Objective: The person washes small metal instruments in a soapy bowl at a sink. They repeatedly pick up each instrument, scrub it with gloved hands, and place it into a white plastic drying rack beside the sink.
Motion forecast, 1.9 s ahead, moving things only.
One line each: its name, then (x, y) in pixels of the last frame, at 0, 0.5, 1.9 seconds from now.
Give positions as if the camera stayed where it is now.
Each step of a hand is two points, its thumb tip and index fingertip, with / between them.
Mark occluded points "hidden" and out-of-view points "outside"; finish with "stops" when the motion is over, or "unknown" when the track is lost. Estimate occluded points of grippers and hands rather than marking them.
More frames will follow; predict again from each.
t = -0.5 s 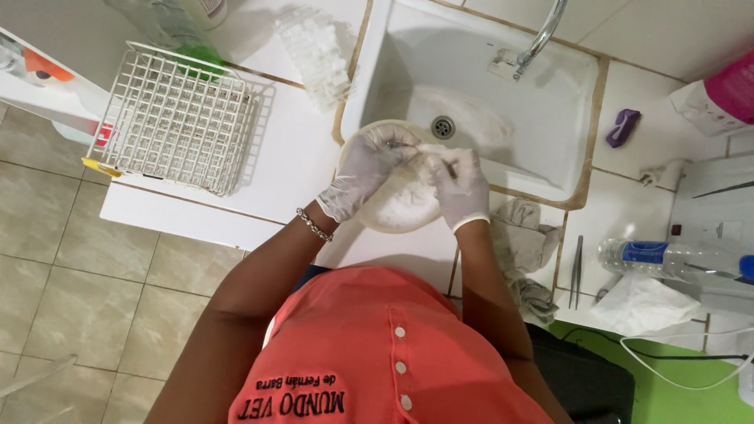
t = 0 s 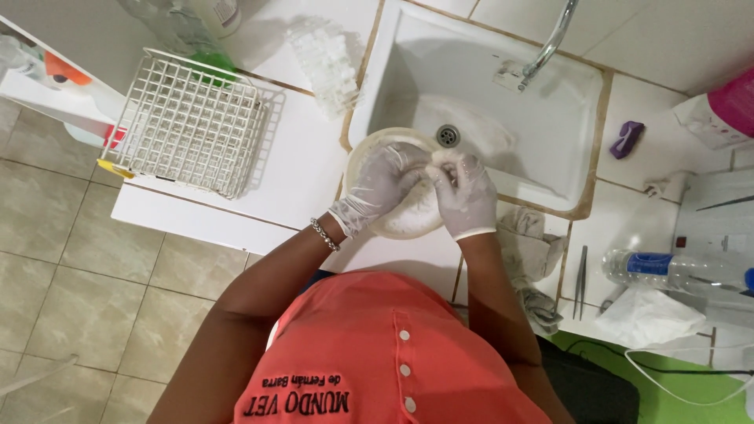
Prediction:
left hand: (428, 170)/(435, 161) (425, 164)/(430, 153) (387, 158)/(384, 152)
right hand: (429, 168)/(439, 160) (444, 166)/(452, 156) (401, 213)/(417, 210)

